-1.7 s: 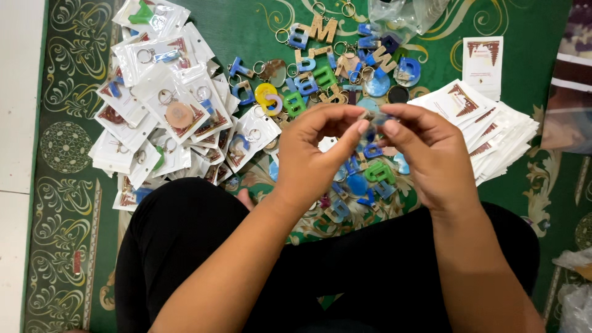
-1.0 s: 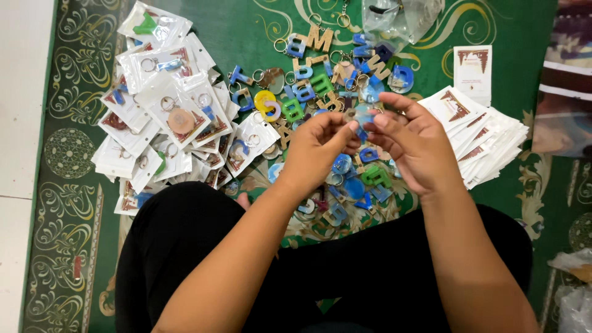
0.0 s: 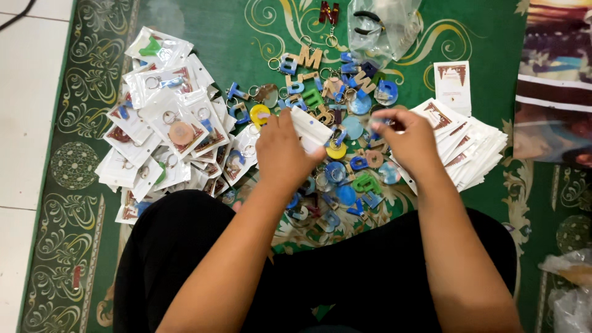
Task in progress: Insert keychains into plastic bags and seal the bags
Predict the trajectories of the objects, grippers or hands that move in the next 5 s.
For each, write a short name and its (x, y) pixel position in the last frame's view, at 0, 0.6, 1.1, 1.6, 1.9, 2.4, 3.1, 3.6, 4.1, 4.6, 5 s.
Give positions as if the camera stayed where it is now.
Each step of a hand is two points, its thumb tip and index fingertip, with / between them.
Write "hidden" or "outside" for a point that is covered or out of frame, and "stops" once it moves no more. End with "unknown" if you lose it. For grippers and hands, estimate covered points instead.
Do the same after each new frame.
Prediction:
blue letter V keychain: (381, 125) (371, 110) (373, 133) (360, 140) (349, 147) (343, 156) (336, 169) (336, 153) (335, 132) (335, 128) (327, 113)
white printed zip bag: (307, 131) (327, 135) (334, 143) (336, 153) (338, 156) (340, 157) (340, 161) (341, 160) (346, 131) (349, 127) (338, 105)
left hand: (322, 151)/(286, 113) (343, 158)/(316, 105) (352, 166)/(327, 115) (353, 174)/(335, 129) (352, 178)/(339, 133) (352, 179)/(343, 130) (349, 185)/(345, 131) (350, 183)/(344, 127) (325, 130)/(296, 84) (329, 137)/(320, 106) (324, 125)/(318, 111)
right hand: (371, 128)/(373, 115) (379, 104)/(378, 93) (370, 130)/(370, 115) (364, 147)/(362, 131) (360, 157)/(353, 141) (357, 158)/(351, 144) (360, 156)/(348, 154) (355, 161)/(341, 155) (375, 139)/(348, 123) (395, 152)/(353, 117) (402, 111)/(401, 90)

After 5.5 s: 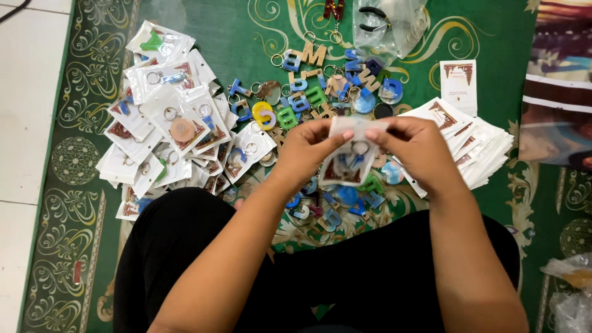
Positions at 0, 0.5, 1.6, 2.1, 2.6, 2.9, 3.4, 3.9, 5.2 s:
blue letter V keychain: (350, 165) (350, 177) hidden (188, 147) stops
white printed zip bag: (351, 154) (350, 166) (211, 107) (188, 139) stops
round blue keychain: (335, 172) (335, 172) (335, 172) (322, 164) (358, 134) (369, 136) (372, 142) (375, 147) (361, 145)
left hand: (352, 139)/(350, 129) (350, 141)/(343, 137) (204, 101)/(200, 105) (280, 114)/(270, 106) (351, 155)/(361, 141) (365, 167)/(370, 138) (368, 176)/(375, 139) (370, 182)/(375, 145) (375, 181)/(372, 142)
right hand: (368, 135)/(368, 128) (359, 141)/(361, 137) (338, 174)/(346, 160) (330, 164)/(331, 162) (381, 128)/(368, 138) (390, 128)/(379, 132) (401, 138)/(388, 138) (402, 141)/(391, 140) (385, 143)/(377, 139)

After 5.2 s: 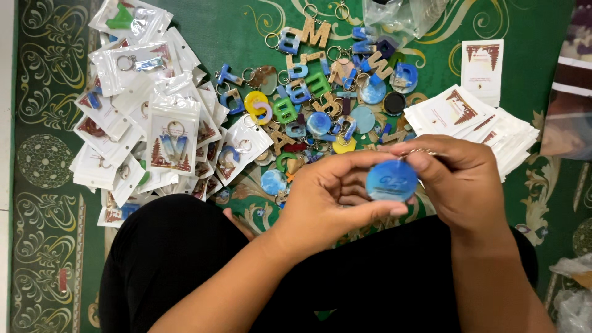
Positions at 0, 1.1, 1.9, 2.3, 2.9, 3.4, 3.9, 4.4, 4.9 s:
round blue keychain: (391, 182) (391, 164) (329, 159) (318, 137) (317, 136) (312, 129) hidden hidden hidden
white printed zip bag: (445, 111) (445, 111) (445, 111) (445, 111) (445, 111) (433, 114) (375, 138) (365, 156) (341, 143)
left hand: (401, 215)/(397, 162) (367, 162)/(393, 149) (329, 124)/(368, 120) (304, 109)/(343, 94) (317, 125)/(333, 126) (309, 117)/(310, 118) (329, 118)/(342, 144) (335, 143)/(334, 135) (319, 125)/(319, 111)
right hand: (409, 157)/(398, 150) (390, 176)/(401, 106) (407, 116)/(399, 89) (298, 221)/(304, 150) (425, 112)/(430, 112) (424, 129)/(425, 114) (401, 144)/(391, 134) (401, 143)/(405, 151) (381, 147)/(379, 141)

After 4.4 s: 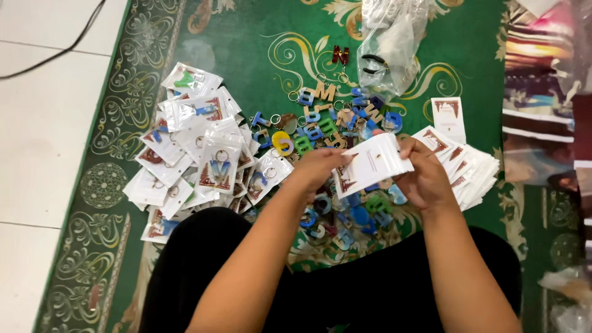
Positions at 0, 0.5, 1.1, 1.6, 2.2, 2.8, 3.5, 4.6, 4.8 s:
round blue keychain: hidden hidden (332, 148) hidden hidden hidden hidden (339, 160) (364, 147)
white printed zip bag: (372, 164) (356, 153) (358, 144) (364, 147) (365, 157) (366, 163) (344, 137) (326, 121) (327, 119)
left hand: (348, 158)/(346, 156) (335, 149)/(334, 140) (361, 159)/(357, 173) (351, 163)/(343, 175) (359, 187)/(355, 142) (356, 193)/(357, 157) (350, 159)/(321, 146) (339, 128)/(307, 126) (339, 134)/(300, 123)
right hand: (396, 153)/(399, 157) (381, 165)/(379, 161) (363, 170)/(364, 164) (366, 159)/(369, 156) (369, 167)/(360, 163) (363, 175)/(354, 169) (338, 183)/(338, 180) (349, 173)/(346, 161) (364, 154)/(374, 150)

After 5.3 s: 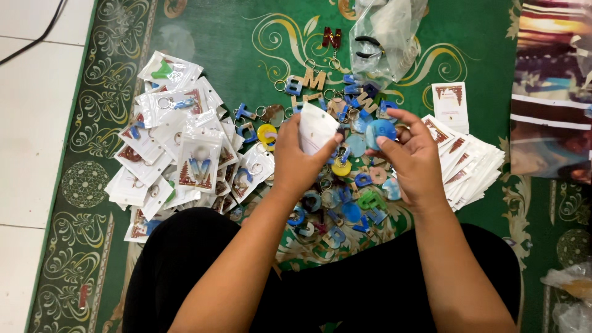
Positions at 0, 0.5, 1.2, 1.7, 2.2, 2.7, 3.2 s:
round blue keychain: (381, 134) (372, 137) (350, 159) (339, 166) (331, 169) (326, 152) (321, 132)
white printed zip bag: (316, 130) (338, 147) (343, 158) (342, 164) (344, 166) (344, 166) (335, 136)
left hand: (341, 139)/(303, 117) (352, 166)/(329, 124) (350, 184)/(344, 135) (349, 186)/(345, 141) (348, 187)/(346, 142) (352, 188)/(348, 145) (336, 152)/(296, 108)
right hand: (380, 138)/(390, 112) (382, 136)/(380, 123) (363, 154)/(362, 147) (359, 163)/(358, 154) (358, 162)/(349, 157) (350, 173)/(342, 163) (375, 137)/(350, 134)

